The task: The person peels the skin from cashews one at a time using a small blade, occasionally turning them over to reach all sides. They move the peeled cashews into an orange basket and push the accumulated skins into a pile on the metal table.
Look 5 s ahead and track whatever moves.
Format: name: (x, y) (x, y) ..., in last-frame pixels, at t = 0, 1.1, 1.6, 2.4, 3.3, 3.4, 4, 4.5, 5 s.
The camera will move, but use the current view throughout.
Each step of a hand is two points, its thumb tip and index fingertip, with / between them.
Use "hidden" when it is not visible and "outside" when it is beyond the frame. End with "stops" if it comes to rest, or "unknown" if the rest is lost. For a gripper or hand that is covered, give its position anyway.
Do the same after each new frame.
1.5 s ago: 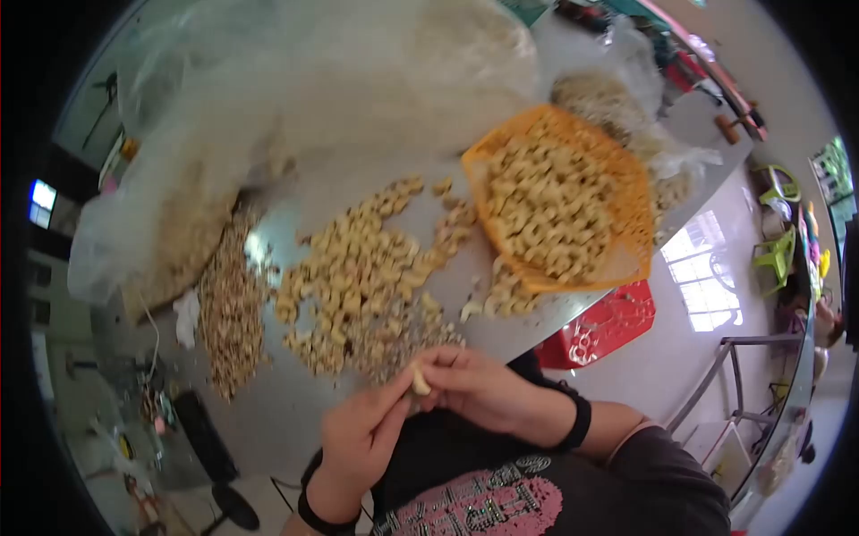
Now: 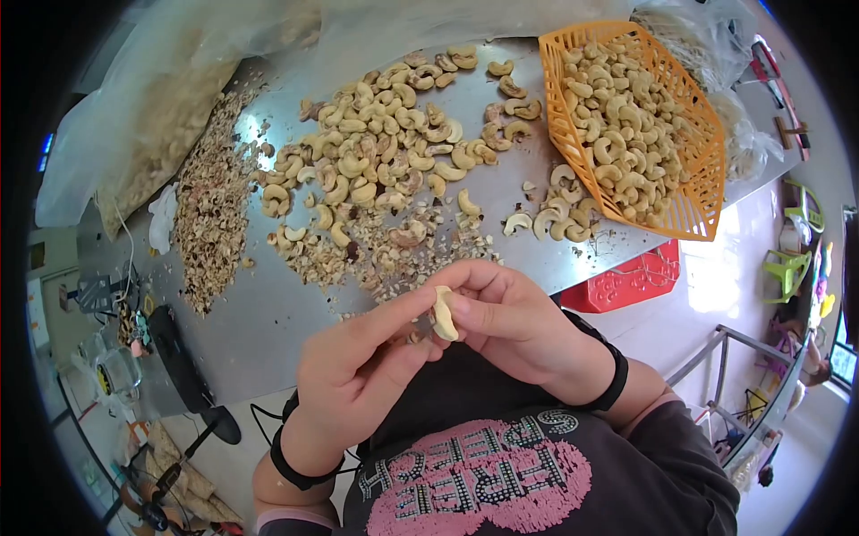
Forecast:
small wooden-handled peeling knife: (413, 336) (413, 328) (425, 338) hidden (421, 348) (428, 340) (402, 355) (390, 364) (387, 370)
pale whole cashew: (443, 314) (446, 318) (446, 342) (445, 361) (449, 330) (446, 334) (447, 335) (452, 340) (481, 308)
left hand: (417, 350)/(427, 296) (416, 350)/(427, 299) (417, 360)/(432, 311) (416, 379)/(438, 327) (419, 362)/(435, 304) (416, 358)/(433, 307) (405, 368)/(410, 290) (377, 369)/(407, 291) (378, 378)/(442, 313)
right hand: (457, 298)/(426, 296) (459, 304)/(434, 295) (459, 325)/(433, 311) (463, 354)/(440, 331) (460, 329)/(430, 304) (458, 328)/(428, 306) (466, 335)/(434, 302) (466, 342)/(434, 310) (458, 343)/(437, 294)

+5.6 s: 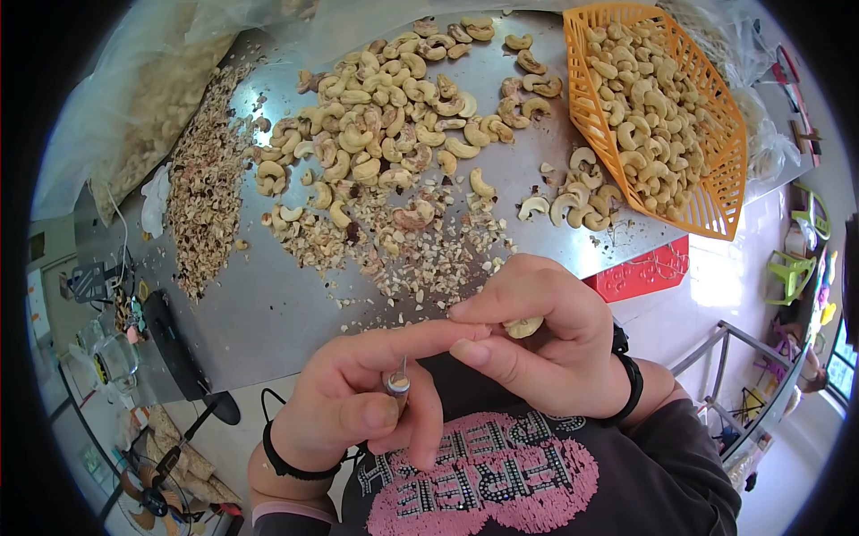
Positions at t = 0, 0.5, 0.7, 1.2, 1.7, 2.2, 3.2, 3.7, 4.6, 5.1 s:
small wooden-handled peeling knife: (397, 385) (398, 385) (399, 386) (374, 342) (406, 326) (439, 338) (453, 321) (432, 329) (426, 331) (423, 332)
pale whole cashew: (523, 324) (525, 330) (525, 330) (483, 262) (475, 289) (462, 313) (466, 298) (462, 307) (460, 310) (458, 313)
left hand: (385, 405)/(467, 334) (384, 407)/(466, 337) (390, 410)/(466, 334) (344, 314)/(413, 269) (396, 341)/(405, 293) (425, 354)/(430, 275) (430, 338)/(453, 287) (424, 343)/(429, 270) (420, 336)/(441, 284) (417, 350)/(425, 285)
right hand: (466, 351)/(464, 320) (464, 355)/(468, 328) (461, 358)/(467, 331) (486, 262)/(440, 234) (478, 315)/(442, 268) (451, 357)/(441, 288) (446, 347)/(452, 287) (448, 354)/(452, 294) (444, 358)/(442, 286) (447, 354)/(445, 295)

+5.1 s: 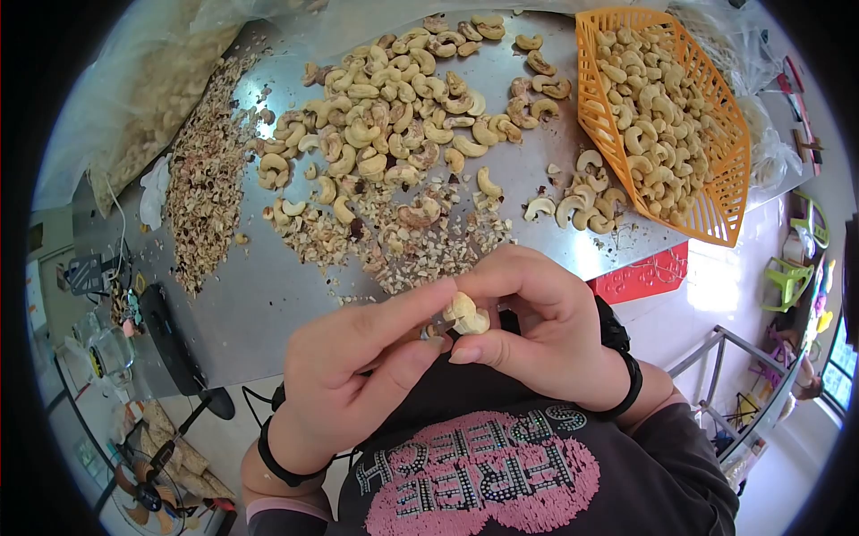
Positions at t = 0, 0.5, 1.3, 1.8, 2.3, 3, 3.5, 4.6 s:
small wooden-handled peeling knife: (429, 332) (414, 317) (405, 302) (386, 298) (376, 303) (315, 280) (358, 165) (424, 300)
pale whole cashew: (466, 314) (469, 309) (463, 306) (443, 314) (468, 288) (641, 238) hidden hidden
left hand: (422, 350)/(433, 284) (411, 331)/(424, 273) (403, 323)/(425, 273) (417, 315)/(419, 285) (400, 320)/(416, 290) (345, 282)/(354, 253) (370, 181)/(356, 150) (418, 310)/(436, 255)
right hand: (453, 355)/(453, 295) (456, 343)/(452, 290) (462, 331)/(450, 282) (448, 328)/(425, 293) (475, 307)/(472, 262) (616, 239)/(652, 202) (497, 294)/(497, 269) (475, 306)/(469, 269)

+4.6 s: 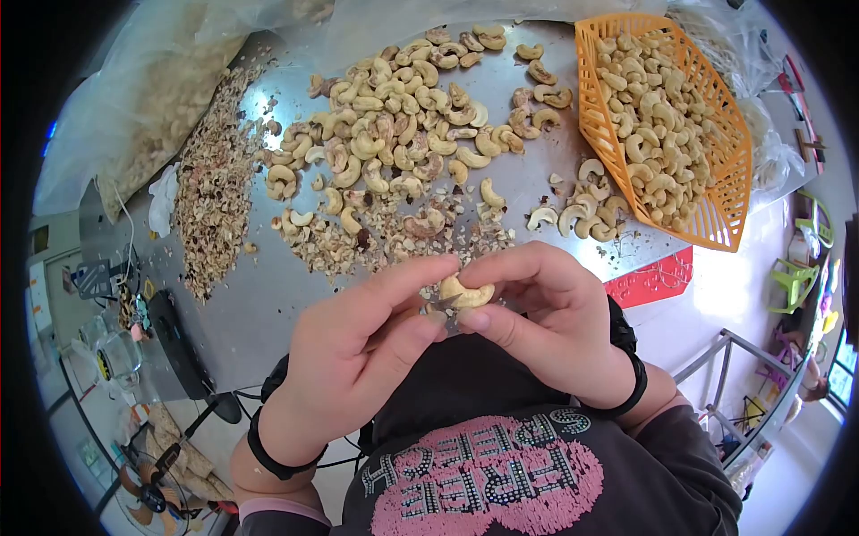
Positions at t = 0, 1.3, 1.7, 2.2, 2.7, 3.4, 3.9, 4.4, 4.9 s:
small wooden-handled peeling knife: (428, 310) (401, 291) (400, 295) (432, 304) (441, 303) (438, 329) (434, 321) (421, 311) (275, 260)
cashew with traces of skin: (466, 292) (450, 311) (453, 308) (469, 288) (475, 288) (471, 317) (466, 320) (475, 313) (712, 149)
left hand: (423, 319)/(439, 266) (415, 304)/(437, 277) (427, 311)/(431, 285) (431, 316)/(444, 257) (429, 320)/(450, 266) (440, 338)/(453, 266) (427, 332)/(454, 274) (407, 316)/(444, 277) (273, 269)/(296, 230)
right hand: (477, 315)/(471, 280) (463, 327)/(455, 301) (467, 329)/(459, 289) (480, 306)/(484, 275) (486, 305)/(487, 268) (491, 306)/(464, 290) (490, 308)/(464, 291) (504, 306)/(484, 281) (723, 173)/(724, 158)

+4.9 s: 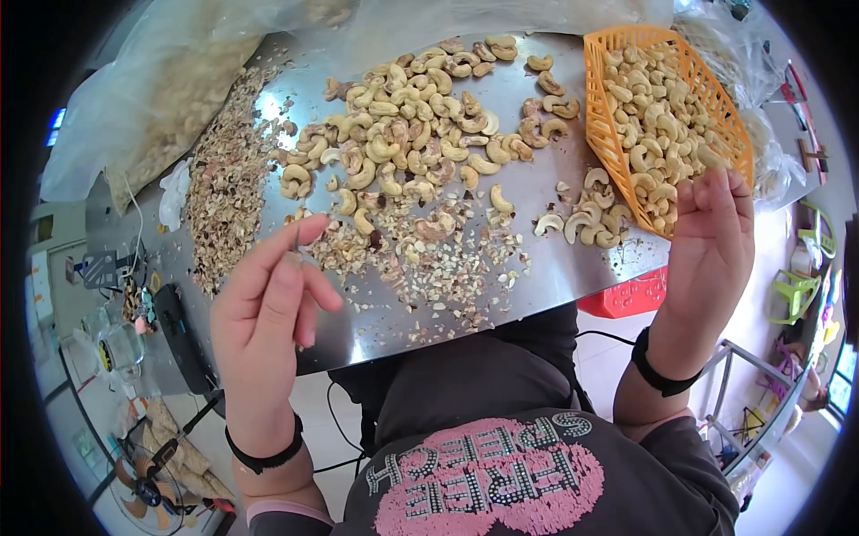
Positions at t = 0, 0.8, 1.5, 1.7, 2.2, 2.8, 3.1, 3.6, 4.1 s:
small wooden-handled peeling knife: (293, 255) (332, 198) (176, 297) (178, 295) (170, 308) (358, 318) (380, 332) (399, 350) (389, 320)
cashew with a dark brown patch: hidden hidden (184, 270) (200, 269) (200, 283) (412, 321) (420, 324) stops
left hand: (291, 263)/(314, 226) (344, 207)/(333, 187) (170, 283)/(192, 276) (179, 283)/(192, 266) (188, 296)/(188, 282) (383, 315)/(395, 325) (378, 339)/(392, 295) (400, 364)/(407, 297) (384, 338)/(403, 289)
right hand: (721, 182)/(723, 168) (533, 274)/(550, 248) (471, 297)/(483, 276) (470, 296)/(482, 275) (460, 299)/(469, 278) (420, 343)/(412, 308) (433, 341)/(423, 319) stops

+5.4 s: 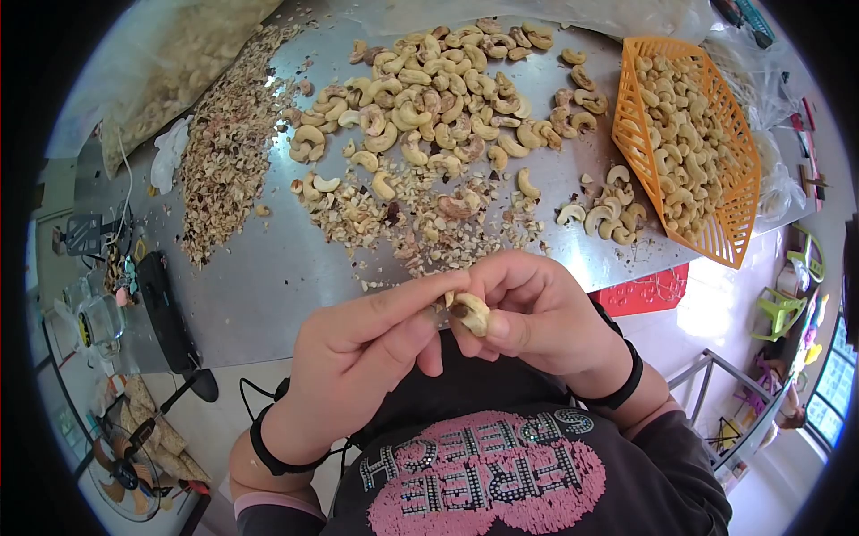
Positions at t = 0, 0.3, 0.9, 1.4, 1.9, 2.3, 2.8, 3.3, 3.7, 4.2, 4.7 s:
small wooden-handled peeling knife: (435, 311) (415, 300) (444, 329) (435, 324) (404, 284) (420, 290) (430, 302) (429, 311) (432, 315) (407, 313) (425, 334)
cashew with a dark brown patch: (468, 312) (473, 307) (468, 313) (466, 324) (476, 303) (454, 293) (454, 292) (470, 294) (467, 299) (460, 308) (458, 315)
left hand: (423, 324)/(451, 276) (411, 313)/(427, 249) (442, 342)/(456, 275) (430, 337)/(460, 280) (401, 294)/(419, 240) (441, 308)/(434, 274) (450, 310)/(445, 281) (451, 316)/(450, 283) (460, 320)/(461, 275) (448, 321)/(449, 276) (451, 326)/(458, 296)
right hand: (490, 320)/(460, 309) (506, 312)/(462, 314) (491, 315)/(455, 309) (481, 327)/(453, 313) (508, 309)/(474, 303) (478, 304)/(460, 284) (476, 300)/(462, 284) (485, 295)/(461, 286) (476, 303)/(452, 291) (474, 310)/(451, 304) (477, 296)/(451, 304)

